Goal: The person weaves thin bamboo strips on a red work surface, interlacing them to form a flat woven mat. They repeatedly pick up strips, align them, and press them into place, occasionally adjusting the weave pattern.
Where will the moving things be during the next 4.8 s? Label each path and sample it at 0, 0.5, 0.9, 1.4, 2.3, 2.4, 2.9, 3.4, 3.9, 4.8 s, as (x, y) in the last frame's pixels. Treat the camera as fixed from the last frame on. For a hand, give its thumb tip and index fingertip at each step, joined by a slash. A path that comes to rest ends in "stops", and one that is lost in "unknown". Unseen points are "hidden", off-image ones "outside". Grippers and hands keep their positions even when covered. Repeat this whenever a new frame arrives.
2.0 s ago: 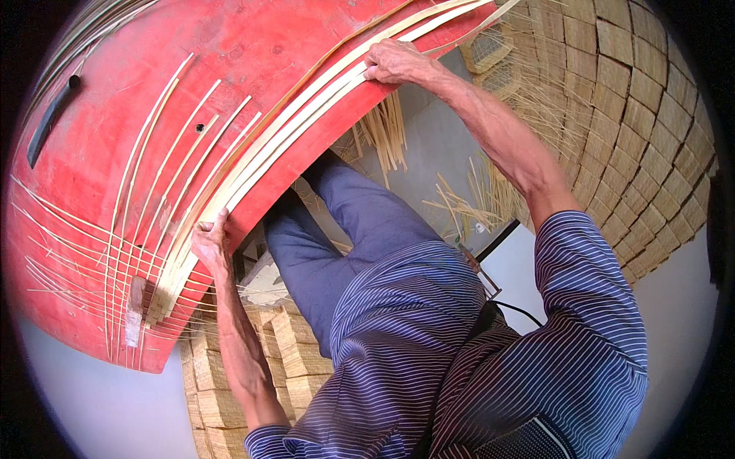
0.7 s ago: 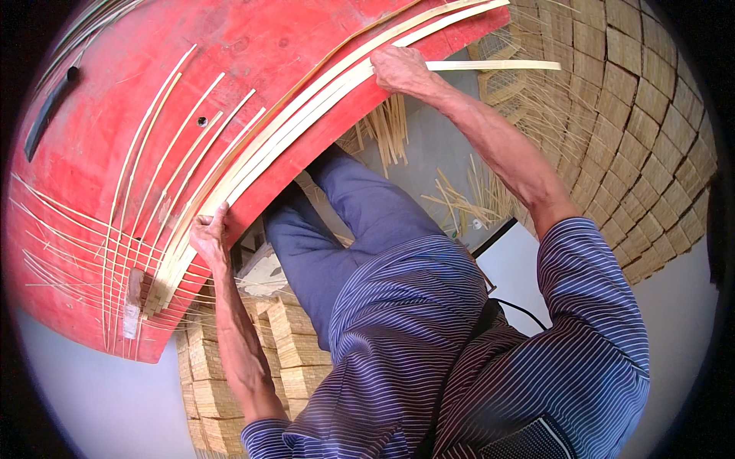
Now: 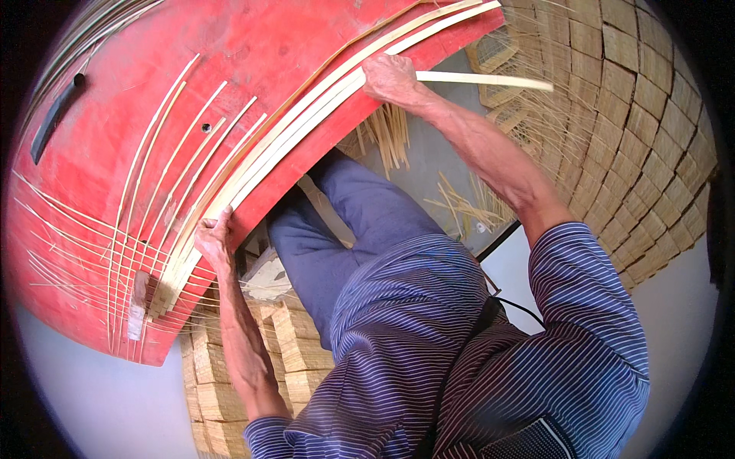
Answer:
wide pale bamboo strip: (305, 129) (318, 115) (349, 90) (350, 87) (344, 86) (342, 87) (303, 124) (284, 147) (273, 167) (199, 281)
left hand: (228, 206)/(221, 230) (226, 207)/(219, 229) (225, 209)/(218, 230) (226, 208)/(217, 231) (225, 209)/(219, 231) (226, 209)/(219, 230) (232, 207)/(222, 227) (234, 206)/(223, 223) (234, 208)/(227, 221) (229, 252)/(218, 239)
right hand: (374, 77)/(377, 75) (405, 55)/(417, 52) (436, 36)/(444, 36) (438, 31)/(443, 33) (431, 33)/(432, 34) (429, 34)/(432, 36) outside outside outside (211, 253)/(179, 262)

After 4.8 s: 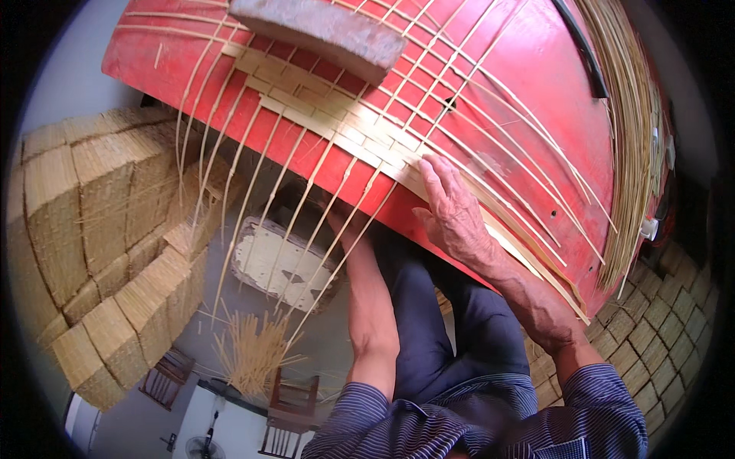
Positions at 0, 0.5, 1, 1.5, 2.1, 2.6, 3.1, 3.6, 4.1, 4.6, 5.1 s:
wide pale bamboo strip: (505, 244) (505, 244) (537, 240) (553, 253) (537, 239) (548, 244) (541, 244) (553, 239) (530, 252) (535, 258) (545, 269)
wide pale bamboo strip: (420, 237) (420, 237) (420, 237) (420, 237) (420, 237) (420, 237) (506, 220) (511, 225) (494, 240) (494, 249) (505, 250)
wide cream bamboo strip: hidden hidden hidden (494, 196) (499, 201) (494, 201) (501, 212) (514, 193) (508, 218) stops
brown bamboo strip: (517, 225) (517, 225) (517, 225) (517, 225) (517, 225) hidden hidden hidden (500, 201) (499, 200) (505, 210)
bunch of thin bamboo strips: (281, 212) (279, 243) (225, 253) (170, 129) (375, 145) stops
left hand: (321, 199)/(331, 179) (247, 207)/(267, 164) (234, 115)/(289, 96) (291, 99)/(292, 91) (467, 296)/(444, 292) (544, 213)/(538, 202) (477, 199)/(477, 185) (481, 183)/(476, 176) (470, 175)/(461, 176) (467, 175)/(467, 171) (467, 183)/(467, 176)
right hand: (426, 212)/(428, 163) (405, 186)/(406, 146) (403, 158)/(400, 146) (394, 149)/(393, 149) (382, 148)/(382, 141) (396, 149)/(399, 143) (512, 233)/(491, 229) (498, 211)/(490, 217) (477, 216)/(472, 215) (474, 210)/(472, 208) (484, 212)/(482, 208)

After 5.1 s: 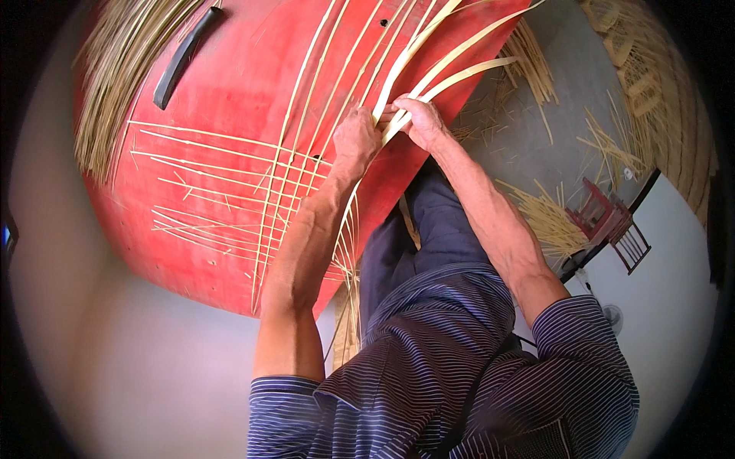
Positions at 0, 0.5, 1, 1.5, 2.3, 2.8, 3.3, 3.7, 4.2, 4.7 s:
wide pale bamboo strip: (436, 91) (454, 79) (457, 75) (436, 85) (413, 99) (420, 99) (420, 101) (420, 98) (417, 101) (421, 87)
wide pale bamboo strip: (436, 69) (454, 63) (445, 57) (441, 66) (419, 78) (422, 82) (420, 80) (416, 82) (415, 85) (418, 73)
wide cream bamboo strip: (400, 63) (403, 49) (442, 40) (370, 120) (307, 132) (229, 172) (238, 165) (239, 172) stops
brown bamboo strip: (396, 60) (398, 45) (446, 39) (378, 95) (297, 140) (248, 161) (237, 141) (244, 161) stops
left hand: (374, 126)/(368, 122) (371, 119)/(363, 114) (384, 105)/(377, 96) (319, 123)/(322, 118) (286, 42)/(280, 35) (191, 174)/(199, 174) (363, 154)/(361, 149) (349, 157)/(348, 150) (354, 164)/(355, 160) (352, 209)/(356, 192)
right hand: (398, 102)/(394, 105) (389, 104)/(377, 95) (384, 99)/(373, 96) (391, 96)/(379, 93) (394, 95)/(385, 90) (395, 97)/(387, 95) (389, 100)/(384, 99) (388, 99)/(378, 101) (389, 98)/(379, 103) (386, 91)/(382, 96)

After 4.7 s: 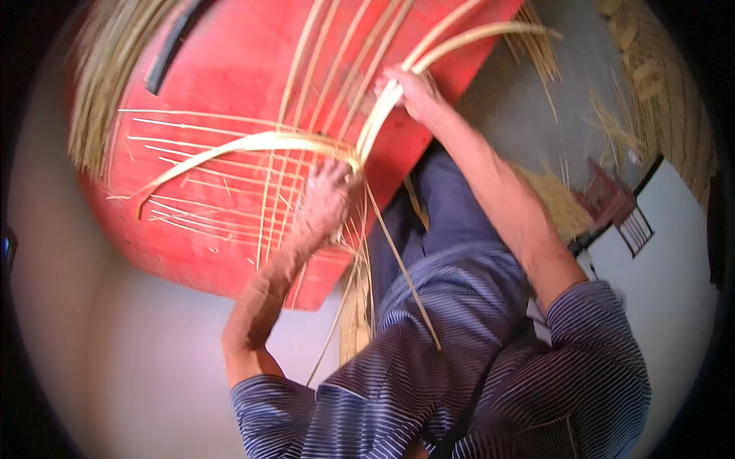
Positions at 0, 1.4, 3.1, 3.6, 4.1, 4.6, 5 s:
wide pale bamboo strip: (425, 62) hidden (225, 166) stops
wide pale bamboo strip: (423, 46) (274, 31) (275, 52) (204, 69) (209, 116) (214, 145) (217, 145)
wide cream bamboo strip: (235, 146) (235, 146) (235, 146) (222, 128) (216, 136) (225, 129) (222, 128)
brown bamboo strip: (235, 141) (235, 141) (235, 141) (235, 141) (221, 129) (240, 118) (250, 98)
left hand: (356, 188)/(360, 170) (341, 173)/(338, 175) (298, 164)/(289, 152) (304, 153)/(300, 129) (299, 145)/(294, 136) (298, 139)/(291, 128) (294, 128)/(290, 109)
right hand: (389, 69)/(384, 74) (337, 161)/(330, 170) (325, 173)/(321, 161) (351, 165)/(340, 147) (353, 167)/(340, 147) (350, 168)/(335, 151) (351, 168)/(338, 154)

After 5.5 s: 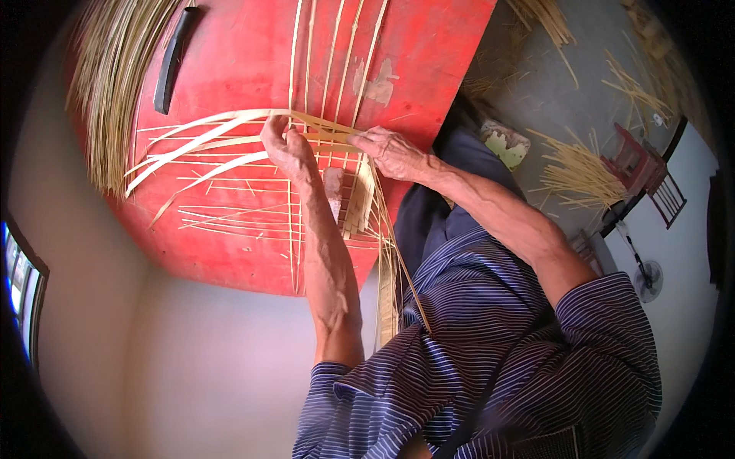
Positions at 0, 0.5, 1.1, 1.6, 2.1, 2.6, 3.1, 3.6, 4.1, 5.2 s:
wide pale bamboo strip: (235, 163) (235, 163) (235, 163) (235, 163) (235, 163) (238, 156) (231, 163) (250, 155) (269, 150) (250, 150)
wide pale bamboo strip: (218, 143) (215, 145) (215, 144) (217, 154) (222, 150) (222, 138) (218, 166) (226, 155) (237, 154) (227, 152)
wide cream bamboo strip: (209, 135) (214, 150) (209, 147) (207, 148) (208, 142) (222, 152) (207, 172) (213, 164) (223, 158) (213, 159)
brown bamboo strip: (218, 117) (226, 117) (229, 105) (212, 105) (206, 116) (216, 104) (204, 120) (218, 123) (232, 122) (217, 121)
left hand: (289, 131)/(280, 119) (307, 114)/(300, 107) (313, 112)/(293, 100) (310, 112)/(306, 96) (311, 104)/(301, 106) (314, 125)/(295, 124) (292, 127)/(294, 128) (326, 153)/(325, 146) (356, 183)/(361, 165) (301, 156)/(303, 154)
right hand: (372, 152)/(352, 139) (371, 154)/(353, 142) (369, 93)/(363, 82) (326, 117)/(331, 110) (339, 138)/(338, 119) (337, 138)/(342, 131) (339, 137)/(343, 133) (351, 127)/(372, 137) (349, 139)/(365, 140) (361, 151)/(349, 138)

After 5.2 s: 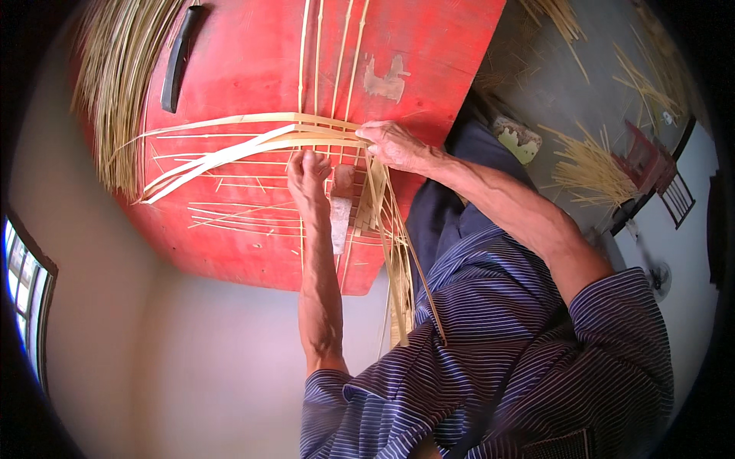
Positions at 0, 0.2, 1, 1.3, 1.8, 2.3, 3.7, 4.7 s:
wide pale bamboo strip: (258, 149) (251, 149) (233, 189) (227, 177) (227, 177) (227, 177) hidden hidden
wide pale bamboo strip: (235, 150) (229, 151) (238, 131) (223, 137) (231, 103) (209, 69) (400, 58) (280, 113)
wide cream bamboo strip: (220, 158) (216, 159) (225, 139) (217, 134) (214, 96) (199, 80) (259, 156) (263, 153)
brown bamboo strip: (224, 119) (223, 121) (239, 119) (229, 126) (231, 99) (205, 81) hidden hidden
left hand: (311, 154)/(313, 152) (297, 139)/(302, 140) (319, 153)/(305, 147) (294, 125)/(300, 128) (301, 114)/(302, 105) (310, 113)/(306, 97) (361, 126)/(343, 122) (344, 128)/(340, 123)
right hand: (372, 148)/(359, 135) (369, 149)/(360, 138) (361, 146)/(351, 138) (366, 146)/(342, 137) (367, 148)/(345, 140) (341, 105)/(338, 97) (354, 131)/(346, 117) (359, 133)/(351, 124)

